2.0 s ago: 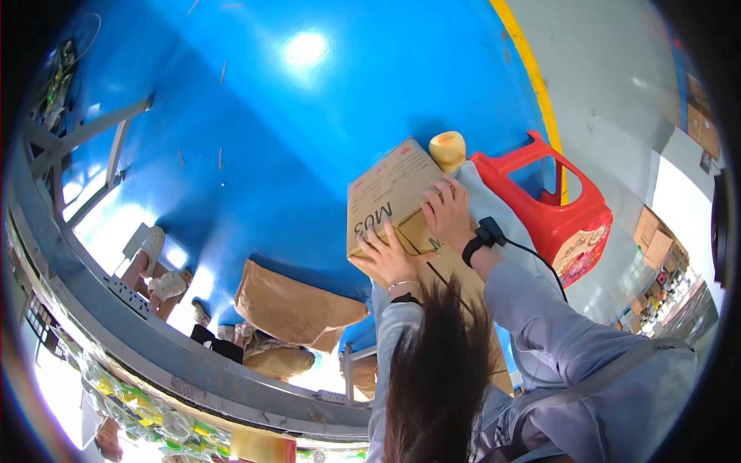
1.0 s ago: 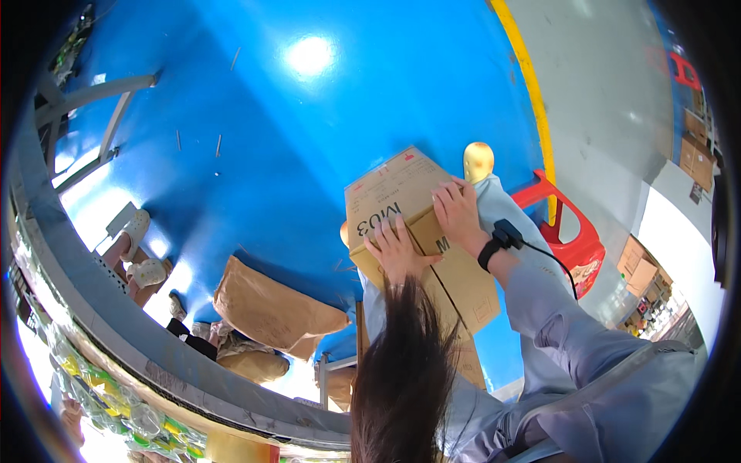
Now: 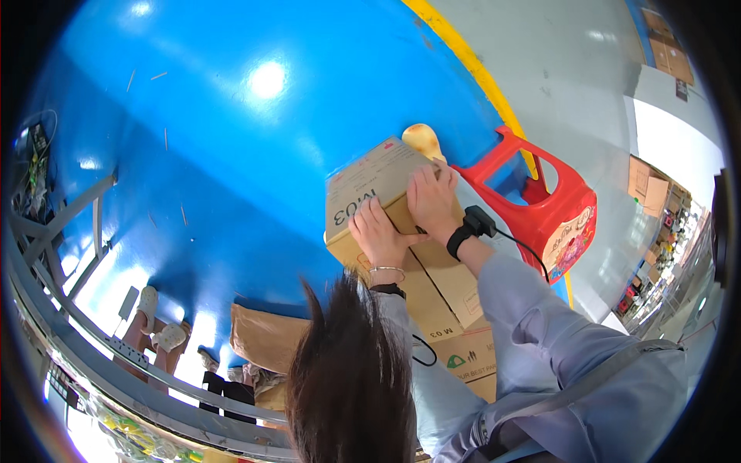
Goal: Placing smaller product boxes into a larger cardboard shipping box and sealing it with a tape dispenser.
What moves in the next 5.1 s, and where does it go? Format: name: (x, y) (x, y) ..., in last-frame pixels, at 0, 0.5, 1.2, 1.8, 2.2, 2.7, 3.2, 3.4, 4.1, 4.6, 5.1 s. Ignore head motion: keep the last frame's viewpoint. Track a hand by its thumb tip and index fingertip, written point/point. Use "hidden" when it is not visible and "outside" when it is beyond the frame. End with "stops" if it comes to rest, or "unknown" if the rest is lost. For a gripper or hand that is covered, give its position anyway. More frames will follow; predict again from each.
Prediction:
red tape dispenser with tape roll: (226, 457) (226, 457) (226, 457) (226, 457) (226, 457) (225, 458) (316, 232) (433, 220) (407, 232) (408, 239) (401, 238)
left hand: (427, 236)/(376, 197) (428, 235)/(376, 198) (424, 245)/(400, 213) (422, 210)/(427, 186) (426, 194)/(421, 178) (439, 189)/(428, 168) (441, 224)/(420, 193) (447, 241)/(426, 205) (395, 245)/(364, 238) (341, 211)/(328, 201) (379, 204)/(376, 207)
right hand: (412, 180)/(415, 174) (398, 202)/(397, 189) (419, 256)/(443, 241) (429, 174)/(428, 145) outside (258, 458)/(233, 460) (320, 188)/(319, 190) (439, 197)/(435, 208) (403, 230)/(409, 234) (403, 238)/(407, 238) (398, 241)/(405, 240)

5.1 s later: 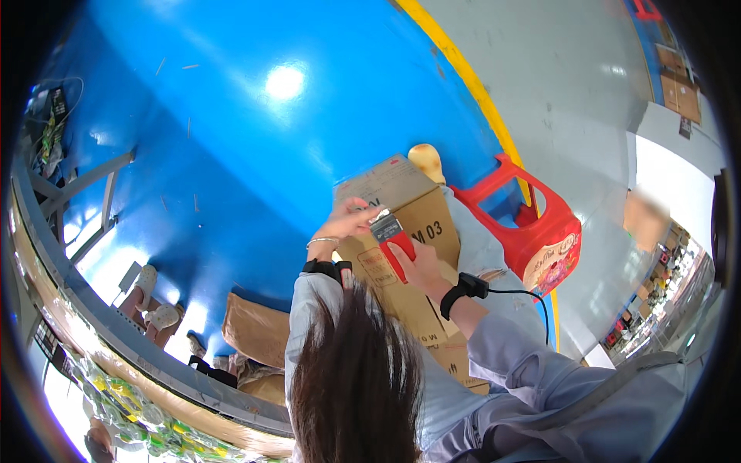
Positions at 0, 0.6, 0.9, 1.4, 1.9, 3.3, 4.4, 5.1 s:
red tape dispenser with tape roll: (395, 243) (392, 247) (395, 251) (392, 250) (395, 242) (404, 258) (398, 250) (402, 255)
left hand: (378, 212)/(376, 214) (367, 212)/(365, 219) (382, 202)/(379, 216) (385, 217)/(381, 230) (382, 211)/(380, 214) (349, 165)/(334, 153) (389, 220)/(379, 226) (374, 179)/(354, 186)
right hand: (392, 246)/(398, 247) (389, 254)/(399, 252) (393, 256)/(401, 254) (389, 254)/(397, 252) (392, 244)/(399, 248) (404, 266)/(409, 259) (392, 284)/(402, 274) (401, 281)/(405, 275)

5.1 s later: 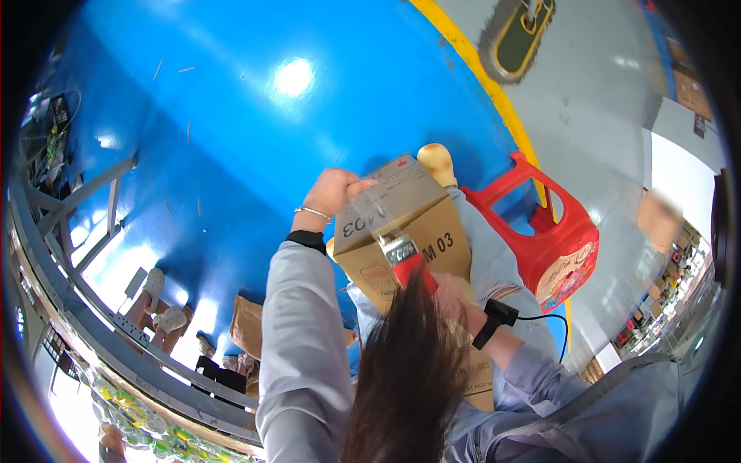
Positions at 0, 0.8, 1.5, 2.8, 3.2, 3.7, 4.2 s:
brown M03 cardboard shipping box: (405, 231) (405, 231) (405, 231) (409, 232) (400, 242) (403, 255) (410, 259)
left hand: (377, 185)/(356, 192) (383, 184)/(361, 192) (385, 192)/(374, 201) (373, 205)/(374, 198) (397, 223)/(393, 205) (395, 217)/(391, 200) (396, 211)/(393, 196)
right hand: (407, 295)/(412, 286) (398, 297)/(406, 289) (395, 290)/(403, 285) (399, 289)/(407, 280) (390, 289)/(398, 277) (392, 289)/(398, 282) (399, 292)/(406, 286)

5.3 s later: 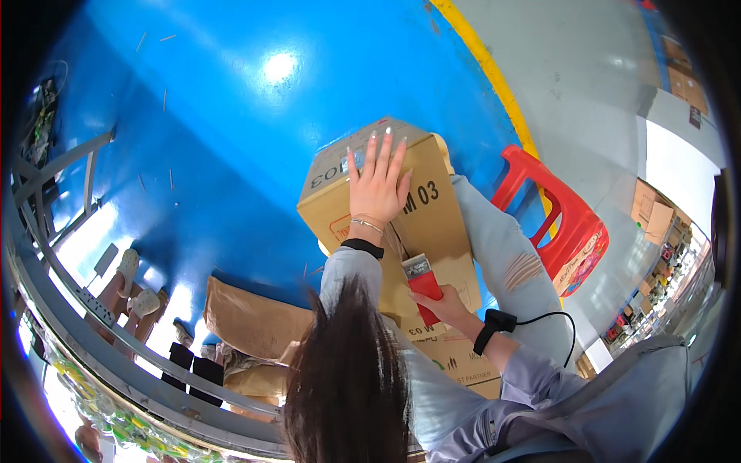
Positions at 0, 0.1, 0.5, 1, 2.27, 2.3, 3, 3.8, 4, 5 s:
brown M03 cardboard shipping box: (396, 220) (395, 217) (410, 228) (394, 241) (421, 269) (423, 270) (426, 284) (428, 298) (430, 292) (442, 303)
red tape dispenser with tape roll: (425, 287) (424, 289) (417, 280) (416, 281) (450, 342) (451, 342) (442, 338) (439, 339) (442, 338) (452, 346)
left hand: (405, 171)/(399, 142) (405, 174)/(401, 144) (392, 167)/(392, 142) (390, 163)/(388, 142) (396, 158)/(393, 131) (402, 161)/(399, 133) unknown
right hand: (413, 296)/(416, 300) (411, 299)/(415, 302) (405, 287)/(411, 286) (402, 289)/(406, 284) (443, 352)/(442, 348) (444, 351)/(443, 348) (435, 347)/(434, 346) (433, 351)/(430, 349) (437, 349)/(433, 345) (449, 358)/(446, 355)

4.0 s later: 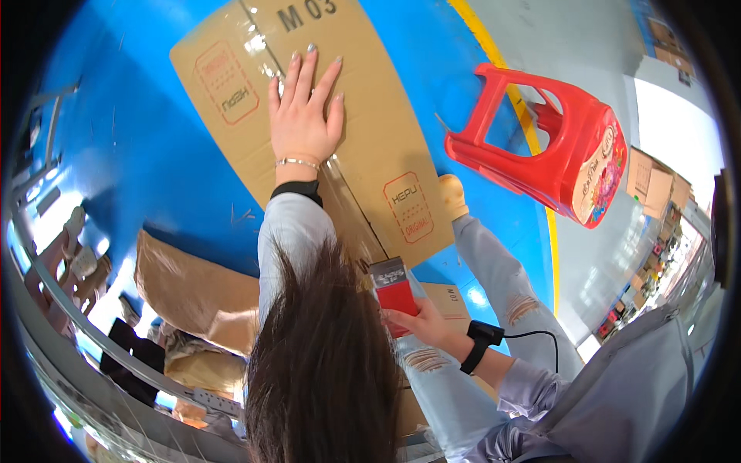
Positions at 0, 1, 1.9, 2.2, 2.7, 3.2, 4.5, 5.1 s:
brown M03 cardboard shipping box: (318, 133) (323, 153) (322, 164) (326, 167) (330, 172) (328, 180) (323, 176) (322, 160)
red tape dispenser with tape roll: (395, 295) (420, 319) (428, 318) (424, 317) (437, 336) (440, 340) (427, 335) (421, 311)
left hand: (338, 95)/(338, 60) (388, 181)/(371, 144) (384, 182)/(373, 147) (401, 219)/(395, 188) (402, 228)/(400, 195) (362, 258)/(343, 244) (360, 231)/(323, 227) (384, 189)/(350, 168)
right hand: (386, 312)/(382, 309) (416, 337)/(413, 334) (424, 319)/(423, 327) (417, 316)/(420, 319) (433, 335)/(429, 335) (437, 341)/(432, 344) (424, 336)/(421, 342) (415, 306)/(417, 317)

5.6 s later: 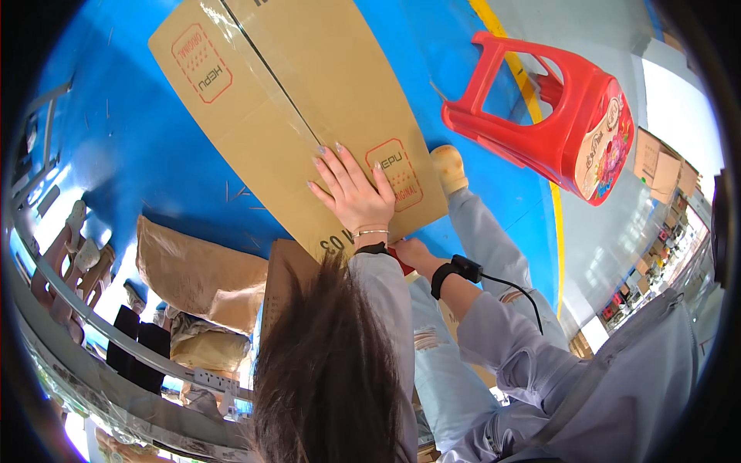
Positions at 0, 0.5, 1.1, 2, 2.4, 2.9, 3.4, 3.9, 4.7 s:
brown M03 cardboard shipping box: (301, 116) (301, 115) (302, 115) (312, 132) (317, 151) (323, 152) (323, 139) stops
red tape dispenser with tape roll: (401, 262) (411, 260) (445, 230) (426, 21) (319, 84) (339, 66) (348, 52) (450, 113) (461, 159)
right hand: (384, 241)/(394, 246) (399, 234)/(399, 244) (445, 192)/(437, 203) (428, 19)/(393, 27) (318, 104)/(311, 83) (340, 73)/(318, 73) (355, 54)/(328, 61) (436, 136)/(426, 111) (429, 179)/(425, 161)

